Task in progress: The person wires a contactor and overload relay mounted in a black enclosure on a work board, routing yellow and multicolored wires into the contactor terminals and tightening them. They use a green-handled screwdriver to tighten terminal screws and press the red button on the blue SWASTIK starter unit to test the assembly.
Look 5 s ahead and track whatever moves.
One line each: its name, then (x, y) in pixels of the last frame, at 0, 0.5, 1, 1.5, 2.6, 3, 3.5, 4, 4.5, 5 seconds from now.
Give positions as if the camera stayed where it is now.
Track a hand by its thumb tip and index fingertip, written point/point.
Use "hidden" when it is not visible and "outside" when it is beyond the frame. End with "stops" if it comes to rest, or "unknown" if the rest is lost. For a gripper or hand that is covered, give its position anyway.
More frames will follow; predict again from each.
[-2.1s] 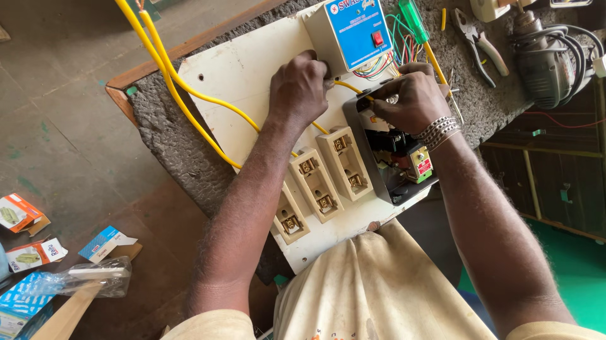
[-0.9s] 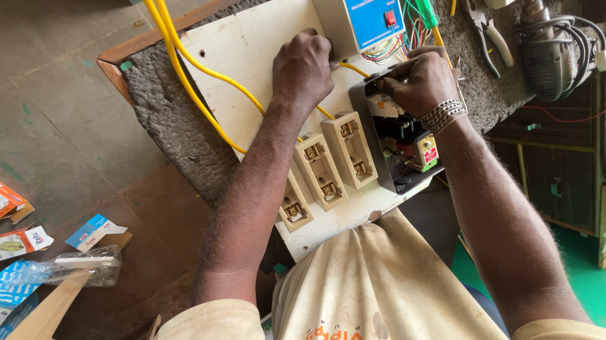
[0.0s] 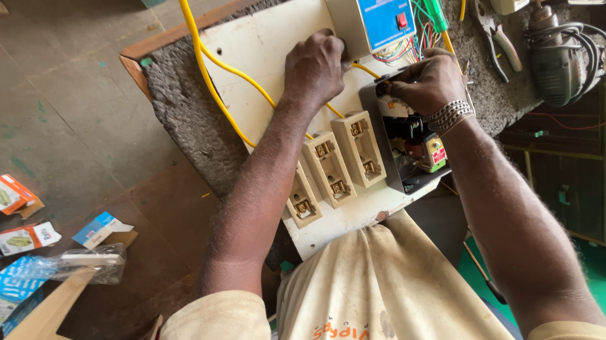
short yellow wire: (355, 65) (355, 66) (356, 65) (356, 63) (349, 45) (369, 25) (391, 12) stops
left hand: (345, 63)/(336, 54) (347, 65)/(336, 52) (344, 62)/(336, 50) (351, 62)/(337, 51) (408, 102)/(400, 71) (421, 89)/(420, 46) (440, 66)/(445, 31) (448, 51)/(442, 39) (452, 52)/(442, 32) (439, 62)/(444, 31)
right hand: (389, 88)/(399, 82) (389, 89)/(397, 85) (391, 87)/(400, 80) (391, 85)/(402, 78) (426, 64)/(413, 69) (442, 54)/(425, 55) (463, 49)/(438, 42) (465, 49)/(441, 45) (463, 51)/(439, 45) (466, 43)/(442, 45)

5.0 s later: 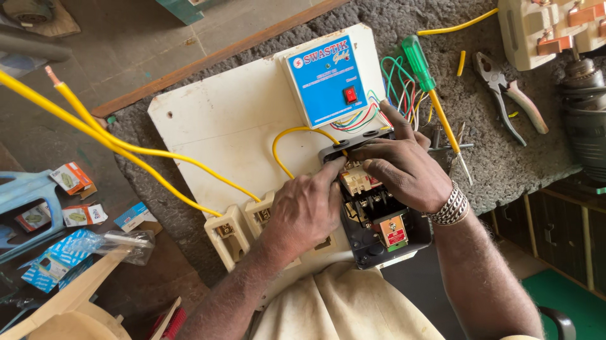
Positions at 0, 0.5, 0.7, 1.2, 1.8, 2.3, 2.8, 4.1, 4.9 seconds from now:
short yellow wire: (289, 130) (308, 133) (311, 133) (291, 135) (289, 138) (287, 142) (284, 146) (286, 151) (283, 153)
left hand: (337, 186)/(338, 157) (339, 165)/(342, 168) (331, 175)/(341, 174) (290, 138)/(292, 133) (279, 137)/(266, 131) (275, 141)/(267, 127) (275, 148)/(262, 138) (272, 152)/(265, 147) (269, 151)/(263, 148)
right hand: (369, 168)/(353, 159) (375, 172)/(357, 161) (374, 171)/(358, 161) (364, 171)/(347, 161) (322, 167)/(332, 160) (318, 170)/(326, 162) (322, 174)/(329, 164) (320, 173)/(328, 163) (329, 179)/(323, 166)

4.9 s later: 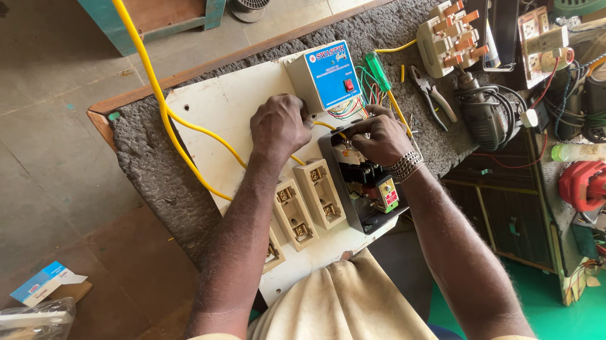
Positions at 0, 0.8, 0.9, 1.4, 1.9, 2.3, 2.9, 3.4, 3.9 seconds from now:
short yellow wire: (316, 123) (304, 116) (305, 115) (313, 111) (314, 111) (313, 108) (343, 105) (348, 99) (342, 99)
green-handled screwdriver: (393, 99) (393, 99) (393, 99) (393, 99) (393, 99) (394, 95) (435, 75) (456, 106) (453, 113)
left hand: (308, 119)/(303, 118) (349, 153)/(353, 128) (356, 151)/(358, 134) (364, 137)/(361, 127) (361, 134)/(361, 126) (362, 131)/(362, 125) (380, 127)/(380, 125) (383, 118)/(381, 118) (380, 120)/(379, 119)
right hand: (355, 140)/(345, 133) (367, 132)/(351, 129) (370, 131)/(353, 127) (376, 129)/(361, 126) (385, 129)/(368, 123) (416, 94)/(410, 87) (462, 84)/(456, 87) (450, 95)/(441, 92) (432, 100)/(432, 98)

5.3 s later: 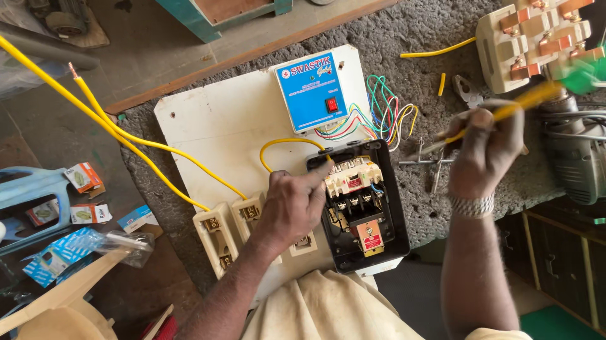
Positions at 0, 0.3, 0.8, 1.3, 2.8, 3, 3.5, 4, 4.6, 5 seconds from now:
short yellow wire: (277, 141) (263, 137) (218, 128) (209, 150) (212, 176) (209, 182) (211, 176) (214, 196) (209, 325) outside
green-handled screwdriver: (530, 98) (440, 98) (428, 106) stops
left hand: (321, 184)/(331, 165) (274, 147)/(278, 136) (279, 140)/(272, 135) (266, 142)/(264, 143) (270, 162)/(274, 156) (265, 164)/(276, 157) (270, 159)/(282, 150) (264, 164)/(279, 156) (280, 195)/(278, 189) (357, 189)/(358, 160)
right hand: (482, 107)/(473, 116) (436, 124)/(445, 123) (321, 163)/(321, 154) (302, 165)/(309, 159) (303, 171)/(311, 162) (306, 178)/(308, 166) (309, 187)/(301, 169) (315, 176)/(318, 170) (350, 145)/(344, 139) (378, 159)/(380, 151)

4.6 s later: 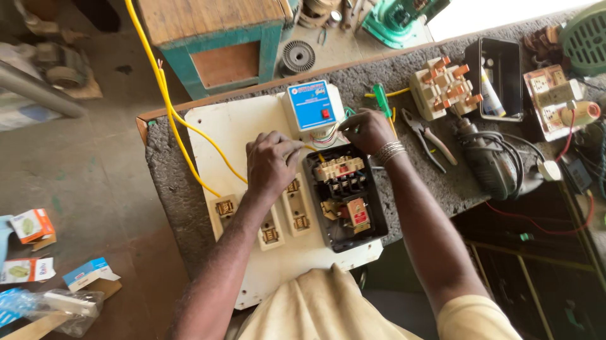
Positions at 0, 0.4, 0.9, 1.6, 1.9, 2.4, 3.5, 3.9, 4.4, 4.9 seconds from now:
short yellow wire: (305, 145) (435, 135) stops
thin red wire: (335, 132) (341, 126) (371, 116) (363, 62) (367, 71) (357, 74) (383, 108) (384, 120) (390, 127) (395, 128)
left hand: (303, 152)/(302, 147) (357, 146)/(358, 122) (367, 128)/(364, 126) (355, 88)/(348, 103) (363, 92)/(357, 109) (355, 98)/(350, 112) (437, 112)/(431, 111) (442, 122)/(440, 119) (451, 123)/(454, 119) (456, 123)/(459, 121)
right hand: (345, 132)/(341, 128) (369, 127)/(370, 124) (435, 118)/(429, 113) (493, 71)/(493, 75) (419, 103)/(423, 76) (415, 94)/(417, 84) (440, 112)/(446, 104) (444, 113)/(451, 108) (466, 126)/(448, 118) (462, 131)/(452, 114)

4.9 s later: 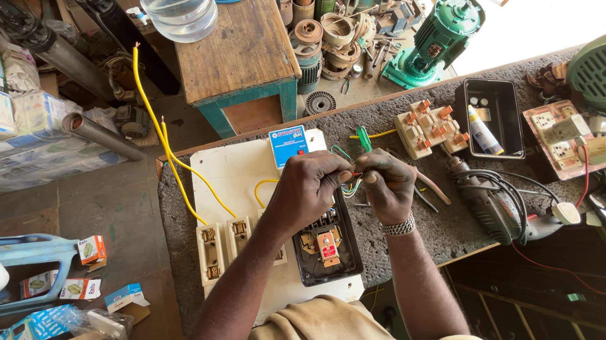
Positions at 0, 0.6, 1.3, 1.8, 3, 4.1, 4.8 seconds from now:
thin red wire: (356, 175) (358, 179) (362, 180) (357, 177) (351, 184) (348, 181) (347, 144)
left hand: (347, 171)/(349, 170) (351, 177)/(352, 173) (356, 179)/(354, 175) (345, 180)/(354, 171) (340, 184)/(344, 175) (347, 183)/(337, 182) (304, 173)/(304, 166)
right hand: (366, 178)/(361, 163) (364, 177)/(364, 170) (363, 175)/(368, 175) (363, 172)/(367, 173) (355, 176)/(357, 176) (359, 178)/(357, 165) (406, 108)/(403, 111)

